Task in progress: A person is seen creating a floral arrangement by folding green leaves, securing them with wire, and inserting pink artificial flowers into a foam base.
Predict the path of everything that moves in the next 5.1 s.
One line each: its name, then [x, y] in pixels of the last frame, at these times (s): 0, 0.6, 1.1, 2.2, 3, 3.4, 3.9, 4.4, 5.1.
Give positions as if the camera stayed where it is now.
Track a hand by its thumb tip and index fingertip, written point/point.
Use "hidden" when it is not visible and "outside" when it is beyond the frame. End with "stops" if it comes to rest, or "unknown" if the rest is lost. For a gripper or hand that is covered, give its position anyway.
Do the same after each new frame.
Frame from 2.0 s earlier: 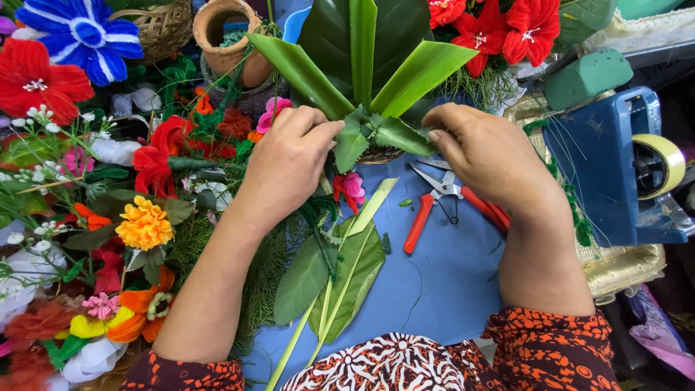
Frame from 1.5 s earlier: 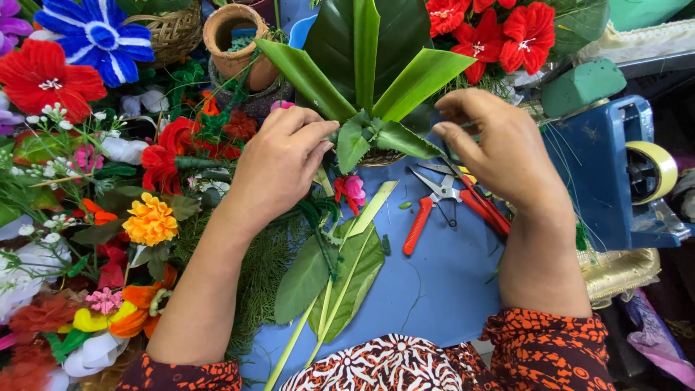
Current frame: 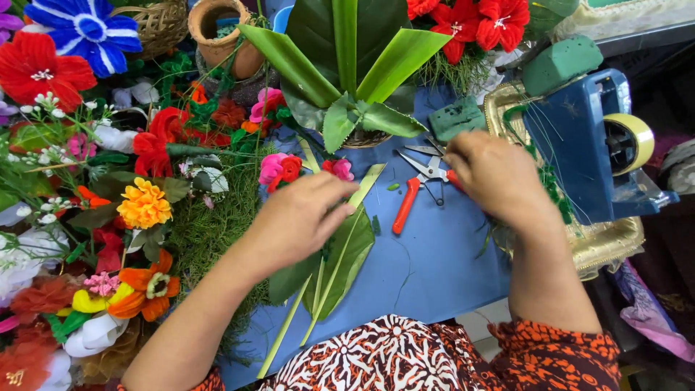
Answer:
red-handled pruning shears: [432, 178] [432, 178] [432, 178] [384, 200] [377, 197] [385, 225] [379, 222] [427, 205] [502, 122]
red utility knife: [437, 147] [437, 147] [437, 147] [422, 117] [434, 139] [431, 159] stops
yellow-handled scissors: [432, 151] [432, 151] [432, 151] [432, 151] [449, 159] [452, 165] stops
left hand: [348, 209]/[355, 194] [323, 169]/[323, 149] [332, 172]/[326, 151] [383, 237]/[368, 168] [348, 201]/[371, 194] [355, 212]/[386, 211] [356, 206]/[363, 170] [366, 206]/[382, 182] [374, 201]/[376, 178]
right hand: [449, 161]/[451, 156] [448, 194]/[457, 175] [461, 189]/[461, 174] [404, 188]/[402, 172] [426, 171]/[426, 161] [456, 255]/[353, 213] [366, 255]/[341, 219] [412, 240]/[383, 191] [514, 146]/[499, 108]

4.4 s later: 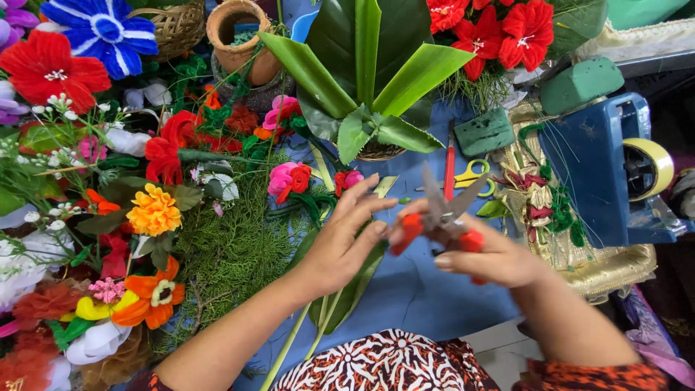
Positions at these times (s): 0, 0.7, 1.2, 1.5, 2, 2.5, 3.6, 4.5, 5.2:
red-handled pruning shears: [443, 226] [519, 140] [507, 150] [497, 155] [490, 149] [483, 146] [481, 145] [471, 150] [463, 151]
right hand: [427, 262]/[398, 210] [531, 166]/[516, 126] [514, 174]/[507, 145] [504, 176]/[502, 148] [493, 172]/[490, 139] [494, 169]/[488, 137] [494, 170]/[511, 150] [482, 169]/[471, 148] [469, 166]/[464, 150]

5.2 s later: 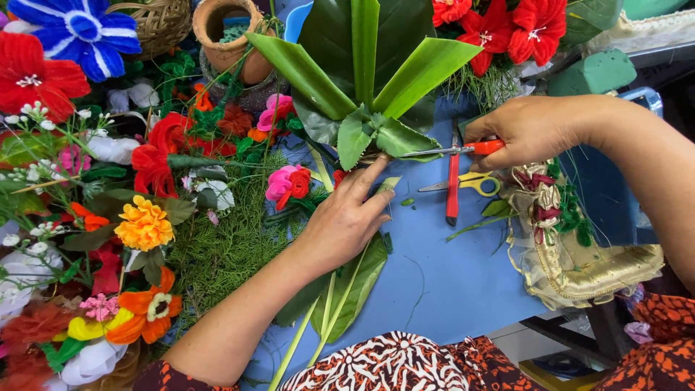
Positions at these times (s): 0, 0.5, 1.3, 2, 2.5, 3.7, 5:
red-handled pruning shears: [469, 149] [472, 150] [457, 161] [456, 157] [453, 155] [444, 178] [425, 115]
left hand: [388, 217]/[387, 196] [387, 216]/[388, 195] [386, 216]/[387, 196] [386, 212]/[396, 180] [385, 214]/[396, 180] [358, 181]/[353, 156] [349, 176]/[347, 150]
right hand: [476, 167]/[471, 149] [480, 174]/[490, 158] [457, 183]/[457, 169] [457, 178]/[460, 171] [455, 175]/[463, 171] [428, 201]/[471, 166] [426, 139]/[466, 110]

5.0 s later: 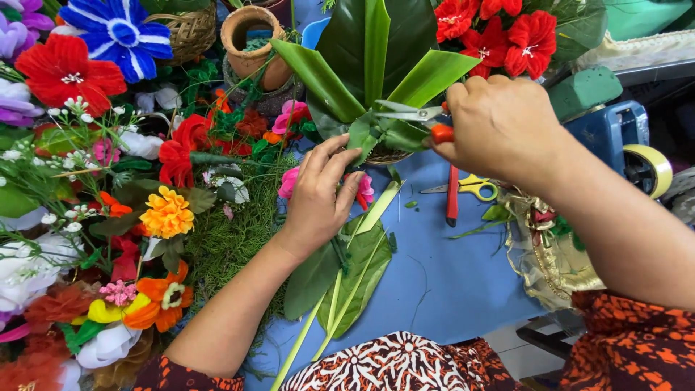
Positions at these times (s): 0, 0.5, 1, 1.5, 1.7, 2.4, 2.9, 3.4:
red-handled pruning shears: [431, 117] [463, 206] [450, 169] [458, 179] [453, 172] [446, 175] [453, 173] [453, 173]
red pipe-cleaner lily with stem: [182, 151] [182, 151] [182, 151] [182, 151] [182, 151] [182, 151] [182, 151] [167, 149]
left hand: [360, 173]/[358, 149] [353, 167]/[355, 141] [309, 158]/[313, 127] [333, 199]/[336, 181] [361, 204]/[365, 182] [302, 167]/[300, 151] [299, 154]/[288, 135] [265, 146]/[255, 127]
right hand: [432, 141]/[469, 115] [455, 230]/[481, 206] [422, 180]/[470, 165] [436, 190]/[480, 173] [433, 184]/[478, 157] [427, 182]/[461, 162] [388, 190]/[393, 189] [377, 208]/[380, 201]

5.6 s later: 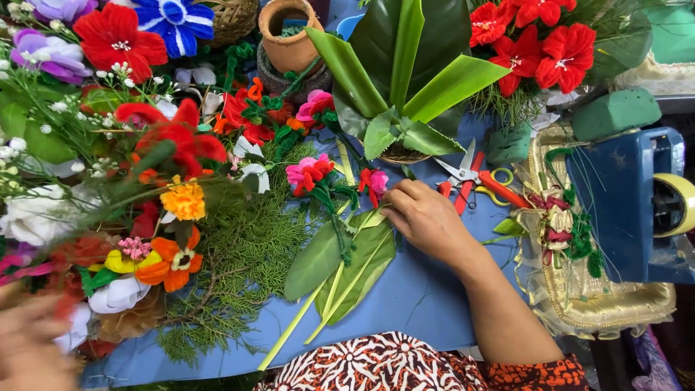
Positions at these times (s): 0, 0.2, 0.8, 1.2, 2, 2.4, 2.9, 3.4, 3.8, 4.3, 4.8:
pink and red pipe-cleaner rose: [309, 173] [309, 173] [309, 173] [309, 173] [309, 173] [309, 173] [309, 173] [309, 173] [297, 177] [281, 166] [268, 159]
red pipe-cleaner lily with stem: [172, 136] [200, 147] [211, 171] [208, 168] [208, 168] [201, 165] [205, 171] stops
left hand: [22, 309]/[20, 282] [193, 366]/[206, 276] [235, 289]/[212, 282] [263, 236]/[259, 200] [308, 225]/[303, 199] [257, 207]/[246, 179] [279, 193]/[281, 186] [303, 202]/[288, 207] [334, 233]/[329, 213] [320, 219]/[324, 199] [306, 200]/[306, 188]
right hand: [383, 211]/[390, 200] [381, 212]/[389, 202] [379, 212]/[386, 208] [347, 248]/[342, 216] [338, 256]/[330, 228] [338, 247]/[336, 216] [351, 237]/[340, 220] [343, 235]/[335, 216] [341, 222]/[341, 203] [331, 229]/[326, 203] [328, 231]/[324, 208]

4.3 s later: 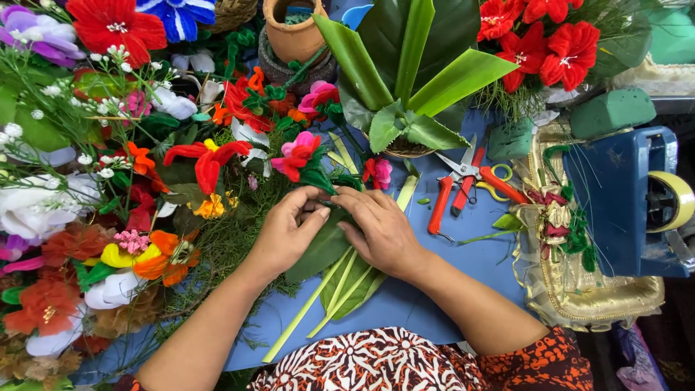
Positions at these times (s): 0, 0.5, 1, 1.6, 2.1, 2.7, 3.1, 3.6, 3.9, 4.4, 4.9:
pink and red pipe-cleaner rose: [296, 154] [285, 146] [277, 146] [286, 149] [252, 140] [238, 138] [233, 142] [273, 145] [280, 158] [263, 142] [260, 142]
pink and red pipe-cleaner rose: [319, 99] [319, 99] [319, 99] [321, 103] [310, 113] [347, 140] [411, 129] [380, 111] [378, 115] [366, 137] [379, 151]
left hand: [323, 212]/[327, 191] [310, 192]/[310, 180] [306, 195]/[304, 180] [309, 197]/[310, 183] [296, 192]/[289, 173] [284, 190]/[281, 174] [287, 192]/[283, 174] [299, 195]/[306, 180] [299, 196]/[305, 179] [286, 187]/[297, 168] [284, 187]/[297, 174]
right hand: [335, 222]/[331, 195] [332, 224]/[329, 200] [336, 187]/[344, 168] [331, 191]/[349, 161] [344, 179]/[340, 175] [338, 185]/[342, 179] [343, 169]/[342, 164] [348, 171]/[340, 168] [342, 171]/[333, 169] [334, 187]/[337, 182] [339, 169]/[351, 162]

